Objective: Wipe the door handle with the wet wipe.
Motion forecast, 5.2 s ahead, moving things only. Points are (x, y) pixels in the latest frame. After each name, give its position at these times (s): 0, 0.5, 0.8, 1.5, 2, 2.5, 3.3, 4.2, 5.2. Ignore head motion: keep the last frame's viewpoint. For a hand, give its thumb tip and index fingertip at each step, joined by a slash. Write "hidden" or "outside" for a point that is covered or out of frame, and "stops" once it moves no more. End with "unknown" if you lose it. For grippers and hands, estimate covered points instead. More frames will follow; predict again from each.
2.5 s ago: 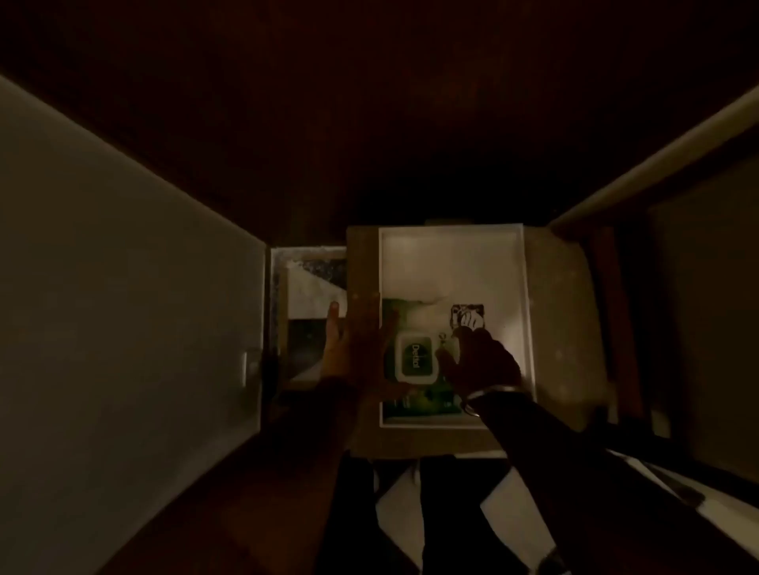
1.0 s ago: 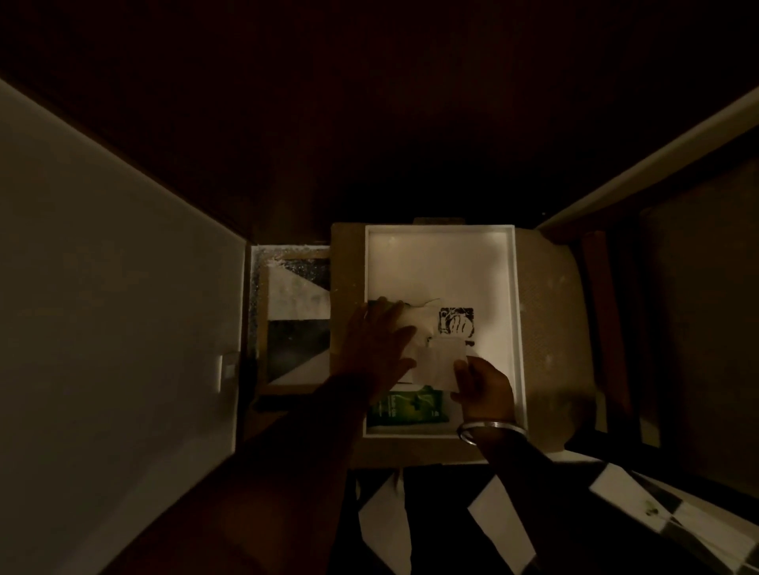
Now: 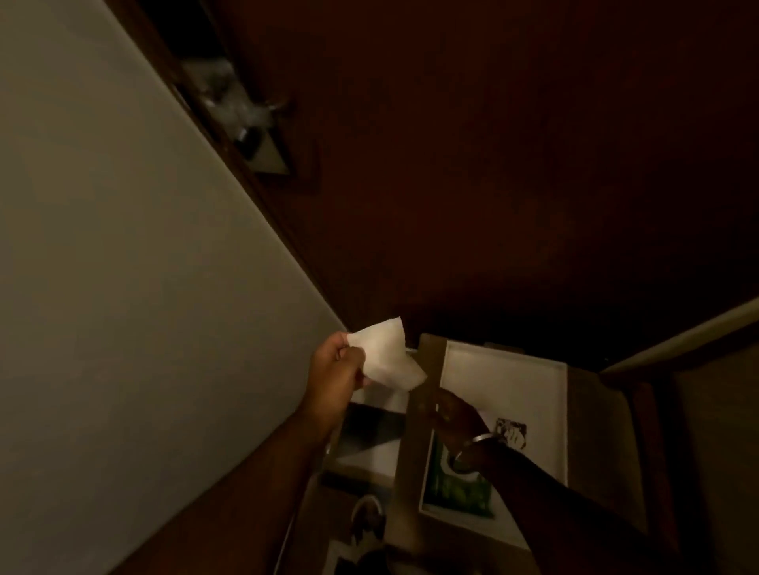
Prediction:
white wet wipe: (387, 353) (228, 114) (204, 84) (290, 117) (305, 113) (308, 109) (297, 116) (212, 96) (217, 99)
left hand: (359, 349)/(367, 343) (180, 84)/(144, 57) (173, 64)/(173, 56) (261, 151)/(261, 117) (285, 137)/(280, 118) (306, 130)/(286, 132) (303, 145)/(285, 97) (201, 110)/(206, 74) (229, 132)/(226, 94)
right hand: (421, 393)/(426, 381) (235, 92)/(245, 96) outside outside outside outside outside outside outside

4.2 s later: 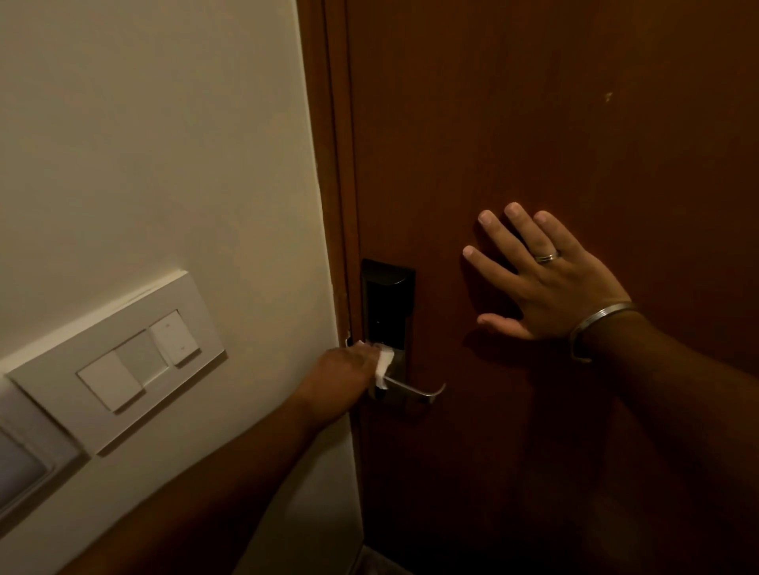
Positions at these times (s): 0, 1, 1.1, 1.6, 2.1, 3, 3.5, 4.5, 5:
white wet wipe: (383, 366) (388, 373) (388, 368) (437, 385) (394, 374) (430, 396) (383, 365) (383, 380) (448, 392)
left hand: (372, 374)/(383, 351) (389, 396)/(397, 372) (396, 400)/(398, 377) (429, 432)/(446, 394) (372, 389)/(385, 373) (408, 411)/(415, 392) (359, 378)/(372, 356) (377, 377)/(397, 365) (421, 424)/(433, 394)

